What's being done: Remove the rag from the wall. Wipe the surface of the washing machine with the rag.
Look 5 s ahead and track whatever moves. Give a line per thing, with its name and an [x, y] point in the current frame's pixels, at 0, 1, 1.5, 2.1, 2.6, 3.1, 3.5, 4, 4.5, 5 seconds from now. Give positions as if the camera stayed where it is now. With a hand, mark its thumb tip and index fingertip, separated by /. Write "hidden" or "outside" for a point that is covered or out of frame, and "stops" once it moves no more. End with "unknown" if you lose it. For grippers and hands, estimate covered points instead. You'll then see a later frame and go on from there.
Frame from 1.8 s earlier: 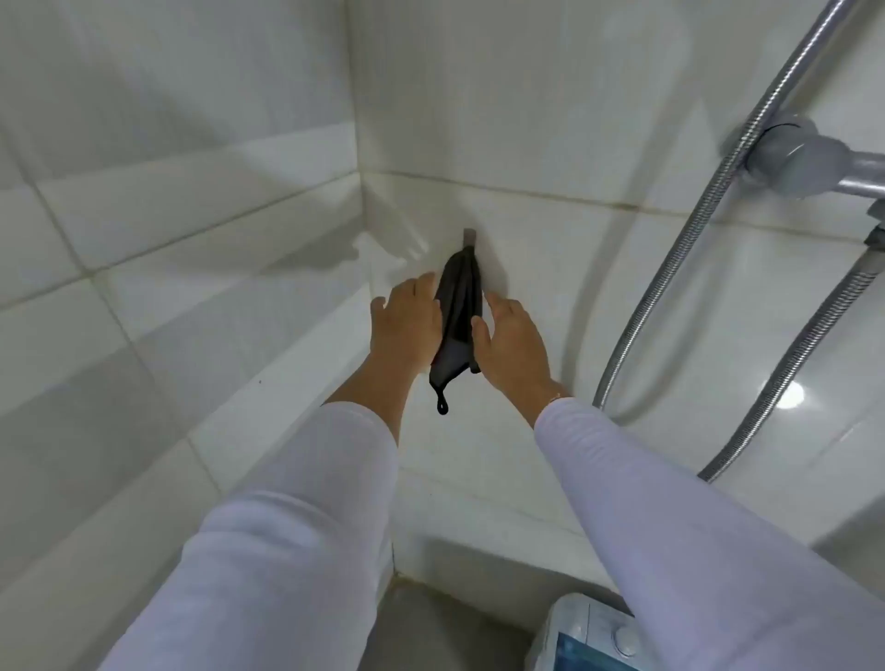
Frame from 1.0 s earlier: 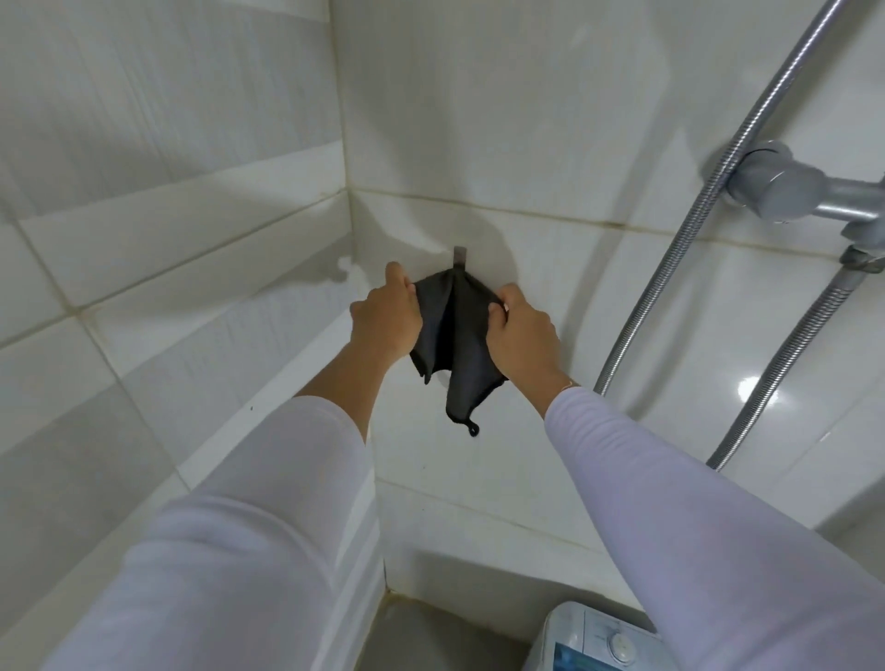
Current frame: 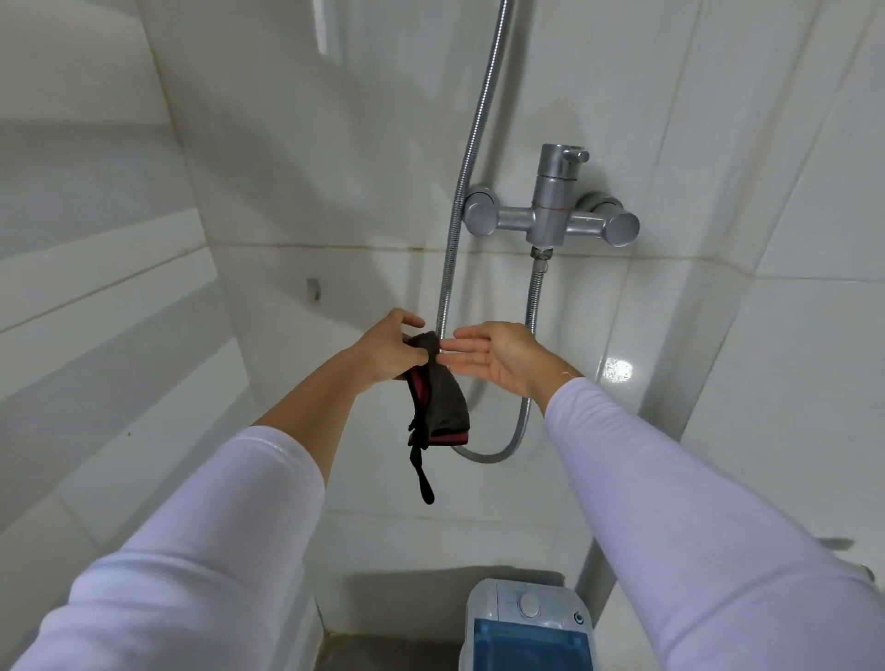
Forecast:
dark rag with red trim: [437, 398] [596, 534] [586, 584] [584, 621] outside [599, 628] [573, 586] [566, 588] [572, 625] [600, 608]
left hand: [426, 358]/[425, 327] [578, 514]/[583, 485] [571, 578]/[562, 560] [570, 610]/[558, 607] [578, 622]/[583, 642] [541, 645]/[535, 628] [531, 623]/[527, 576] [530, 619]/[528, 572] [533, 624]/[528, 576] [541, 641]/[530, 586]
right hand: [469, 333]/[452, 339] [613, 514]/[616, 488] [596, 603]/[597, 584] [591, 615]/[591, 605] [586, 659]/[581, 643] [591, 629]/[595, 624] [579, 603]/[581, 585] [576, 602]/[568, 586] [592, 635]/[570, 622] [611, 625]/[602, 603]

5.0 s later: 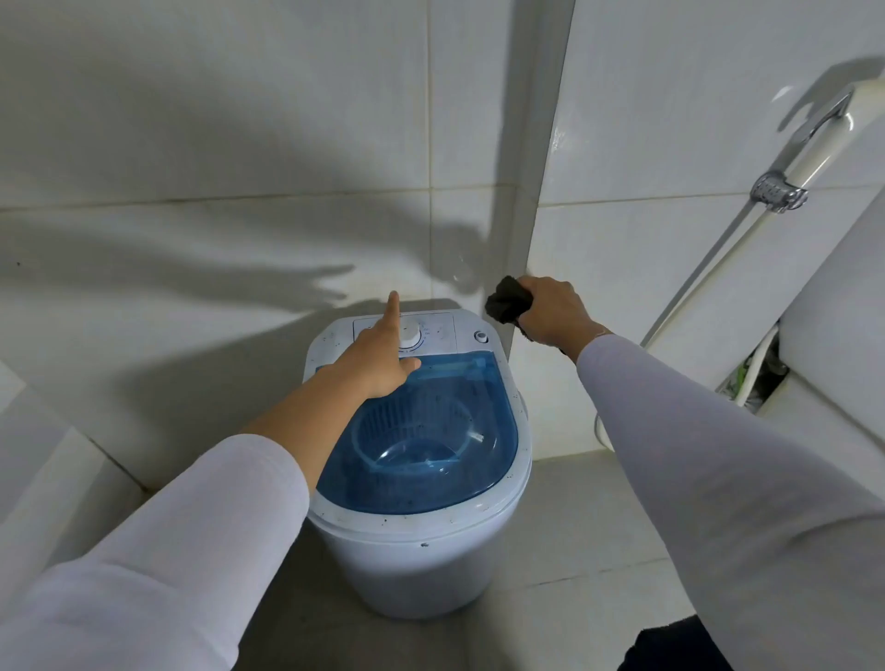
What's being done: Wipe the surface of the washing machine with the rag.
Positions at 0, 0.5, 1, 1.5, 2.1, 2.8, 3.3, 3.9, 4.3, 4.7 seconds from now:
dark rag with red trim: [507, 300] [494, 327] [520, 381] [556, 389] [525, 407] [501, 491] [435, 518] [440, 509] [378, 517] [330, 522]
left hand: [418, 359]/[394, 287] [413, 408]/[411, 315] [413, 406]/[406, 316] [419, 409]/[410, 316] [425, 465]/[418, 354] [425, 470]/[412, 358] [413, 467]/[386, 355] [355, 470]/[326, 359] [356, 469]/[315, 360] [350, 464]/[299, 361]
right hand: [525, 314]/[511, 296] [508, 340]/[496, 319] [523, 384]/[507, 381] [586, 393]/[552, 389] [537, 417]/[524, 410] [516, 506]/[507, 486] [450, 540]/[437, 508] [443, 527]/[455, 506] [372, 536]/[391, 505] [333, 541]/[334, 501]

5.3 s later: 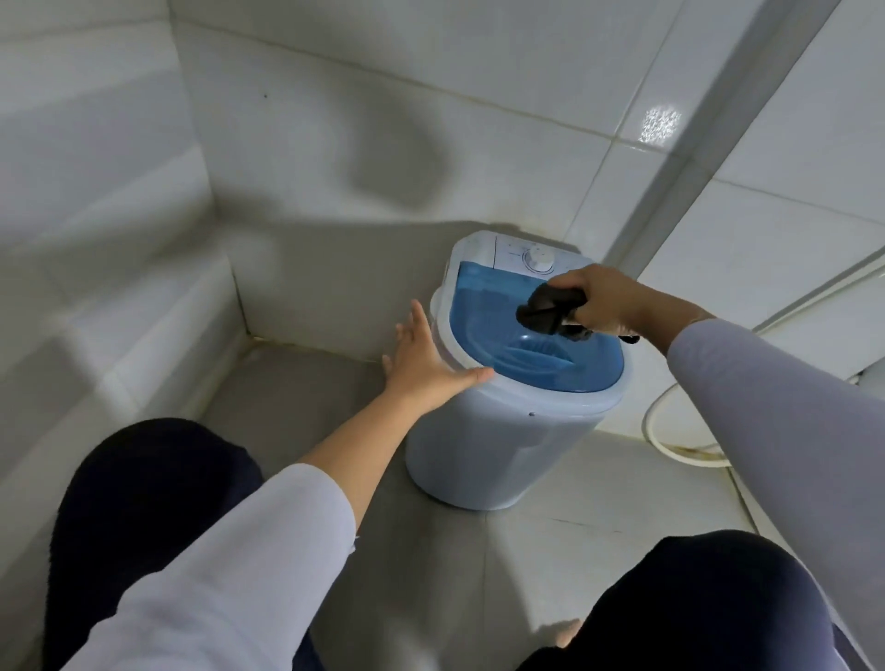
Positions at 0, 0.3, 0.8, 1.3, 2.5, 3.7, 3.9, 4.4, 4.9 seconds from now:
dark rag with red trim: [549, 309] [518, 302] [486, 340] [473, 341] [465, 267] [467, 241] [480, 207] [471, 259] [469, 244]
left hand: [493, 369]/[412, 299] [496, 384]/[404, 322] [496, 376]/[400, 315] [497, 380]/[403, 316] [467, 335]/[390, 278] [457, 320]/[393, 255] [455, 307]/[391, 242] [461, 287]/[402, 229] [462, 287]/[413, 224]
right hand: [576, 316]/[536, 305] [552, 287]/[495, 296] [505, 325]/[460, 351] [488, 337]/[454, 349] [494, 255]/[443, 254] [478, 231]/[450, 231] [496, 210]/[474, 191] [492, 254]/[459, 247] [489, 238]/[460, 228]

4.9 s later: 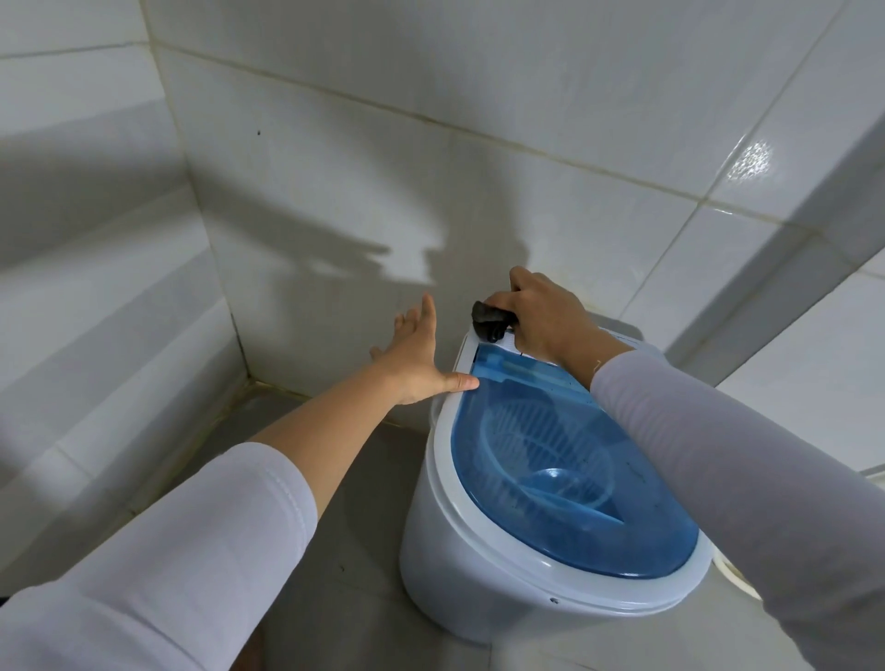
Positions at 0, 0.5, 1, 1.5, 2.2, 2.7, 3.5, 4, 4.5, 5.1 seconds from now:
dark rag with red trim: [492, 321] [494, 304] [548, 263] [541, 294] [529, 340] [591, 297] [599, 318] [613, 328] [619, 351] [595, 375]
left hand: [477, 381]/[424, 292] [478, 384]/[425, 293] [475, 382]/[421, 292] [482, 383]/[430, 291] [481, 381]/[423, 293] [507, 364]/[450, 272] [532, 340]/[485, 259] [529, 341]/[479, 262] stops
right hand: [519, 316]/[484, 298] [519, 302]/[491, 279] [556, 275]/[553, 252] [562, 302]/[551, 278] [562, 342]/[528, 323] [621, 302]/[574, 281] [623, 324]/[586, 306] [627, 332]/[605, 309] [637, 355]/[619, 337] [626, 378]/[582, 367]

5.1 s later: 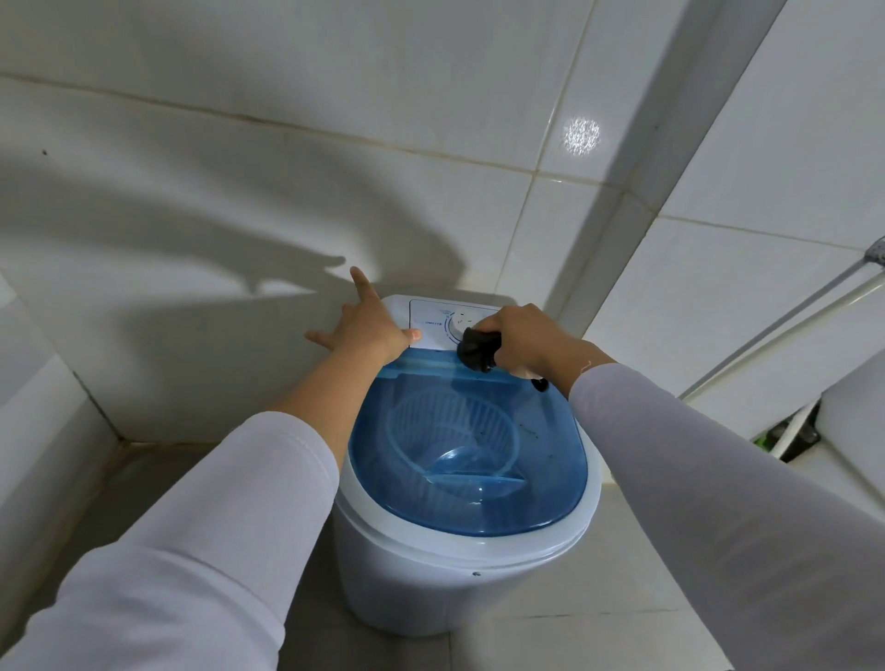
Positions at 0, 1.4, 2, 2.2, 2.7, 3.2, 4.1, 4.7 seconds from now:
dark rag with red trim: [480, 349] [507, 311] [390, 309] [374, 328] [360, 377] [374, 342] [462, 359] [523, 369]
left hand: [417, 331]/[350, 265] [414, 330]/[344, 272] [369, 423]/[280, 361] [366, 426]/[273, 368] [366, 427]/[273, 366] [360, 424]/[264, 362] [356, 428]/[258, 358] [351, 428]/[259, 356]
right hand: [506, 345]/[468, 344] [517, 318]/[497, 307] [398, 314]/[400, 308] [379, 316]/[394, 297] [360, 326]/[358, 328] [368, 362]/[366, 332] [462, 373]/[453, 354] [536, 379]/[519, 367]

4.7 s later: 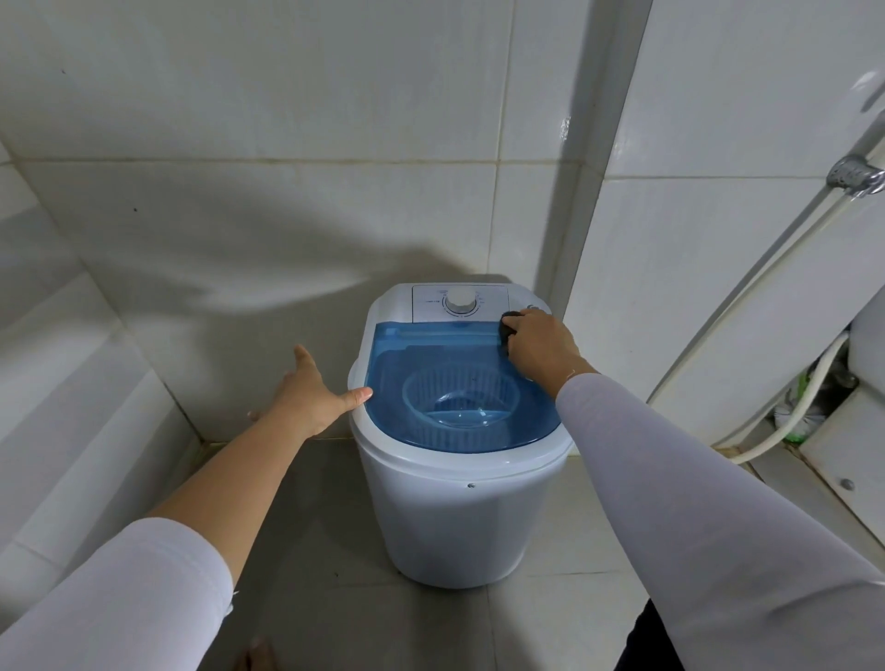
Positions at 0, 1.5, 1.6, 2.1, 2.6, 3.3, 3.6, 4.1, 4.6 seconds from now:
dark rag with red trim: [509, 328] [363, 353] [365, 355] [401, 356] [447, 359] [524, 360] [557, 368] [451, 339] [373, 389]
left hand: [369, 389]/[293, 341] [380, 415]/[300, 366] [380, 414]/[300, 365] [379, 417]/[295, 362] [379, 417]/[295, 360] [374, 418]/[293, 358] [374, 417]/[294, 360] [379, 415]/[295, 386] [389, 429]/[301, 383]
right hand: [520, 333]/[508, 328] [346, 364]/[366, 333] [355, 361]/[362, 331] [400, 349]/[394, 341] [452, 352]/[436, 351] [535, 362]/[515, 362] [572, 369]/[547, 360] [453, 332]/[435, 316] [368, 397]/[358, 377]

